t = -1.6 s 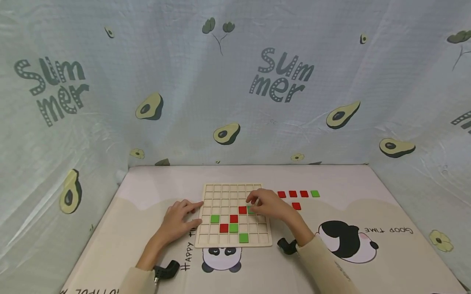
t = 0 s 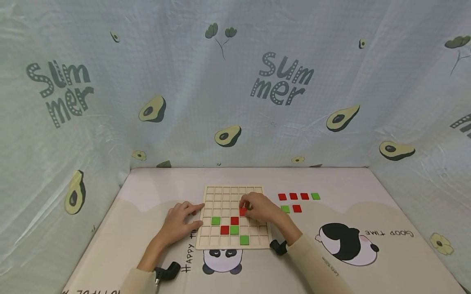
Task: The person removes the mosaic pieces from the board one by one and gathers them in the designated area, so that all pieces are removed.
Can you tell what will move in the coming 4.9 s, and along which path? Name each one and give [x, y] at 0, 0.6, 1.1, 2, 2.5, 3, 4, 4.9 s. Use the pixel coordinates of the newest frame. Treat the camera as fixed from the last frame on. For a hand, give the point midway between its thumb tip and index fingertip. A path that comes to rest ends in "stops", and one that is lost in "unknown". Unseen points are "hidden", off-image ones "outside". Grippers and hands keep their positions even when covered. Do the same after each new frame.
red square mosaic tile: [243, 212] [243, 212] [243, 211] [262, 204] [280, 204] [297, 206] [308, 207] [309, 207]
right hand: [239, 211] [239, 210] [239, 209] [259, 203] [279, 203] [295, 203] [307, 203] [306, 206]

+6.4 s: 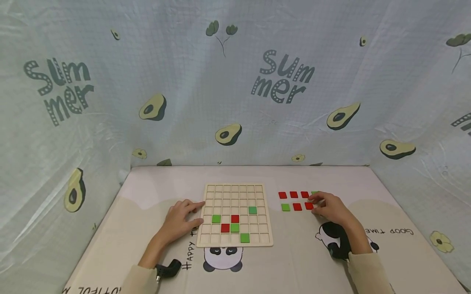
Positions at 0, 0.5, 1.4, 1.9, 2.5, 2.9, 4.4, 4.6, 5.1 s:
right hand: [307, 206] [301, 202] [287, 202] [280, 202] [266, 203] [256, 205] [249, 211] stops

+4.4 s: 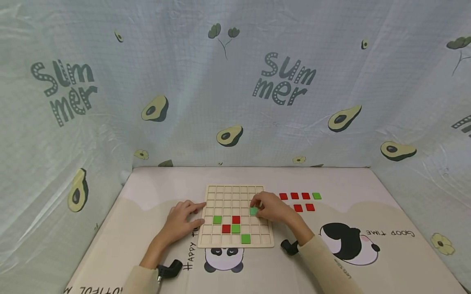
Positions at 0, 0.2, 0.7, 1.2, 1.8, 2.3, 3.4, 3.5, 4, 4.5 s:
teal-green square mosaic tile: [254, 212] [254, 212] [254, 211] [254, 210] [272, 206] [294, 204] [320, 206] stops
right hand: [250, 212] [250, 211] [251, 209] [251, 208] [270, 204] [292, 202] [319, 202] [319, 203] [318, 205] [317, 207]

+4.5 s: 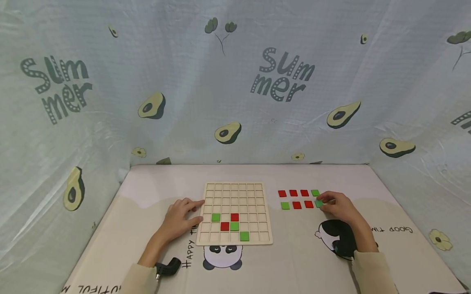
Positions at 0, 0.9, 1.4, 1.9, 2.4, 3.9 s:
right hand: [315, 204] [316, 204] [316, 200] [300, 196] [282, 202] [226, 210]

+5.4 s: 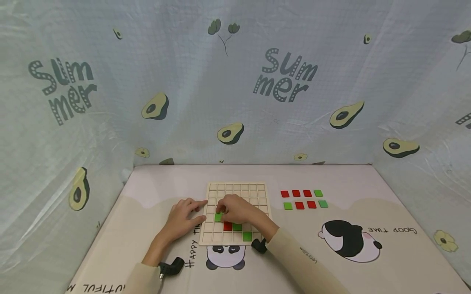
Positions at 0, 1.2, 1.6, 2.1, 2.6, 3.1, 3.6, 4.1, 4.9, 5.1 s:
light green square mosaic tile: [219, 217] [218, 218] [218, 218] [218, 216] [224, 212] [250, 210] [277, 212] [291, 216] [292, 220] [292, 220]
right hand: [216, 217] [214, 218] [214, 217] [214, 215] [221, 211] [247, 209] [274, 211] [288, 214] [289, 219] [289, 221]

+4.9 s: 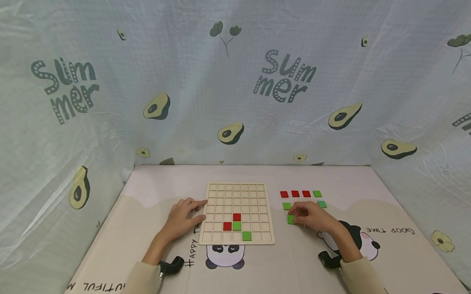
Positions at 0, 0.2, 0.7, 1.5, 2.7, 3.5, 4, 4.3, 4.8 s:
right hand: [288, 219] [288, 220] [288, 223] [288, 222] [288, 222] [287, 222] [288, 219] [280, 214] [244, 211]

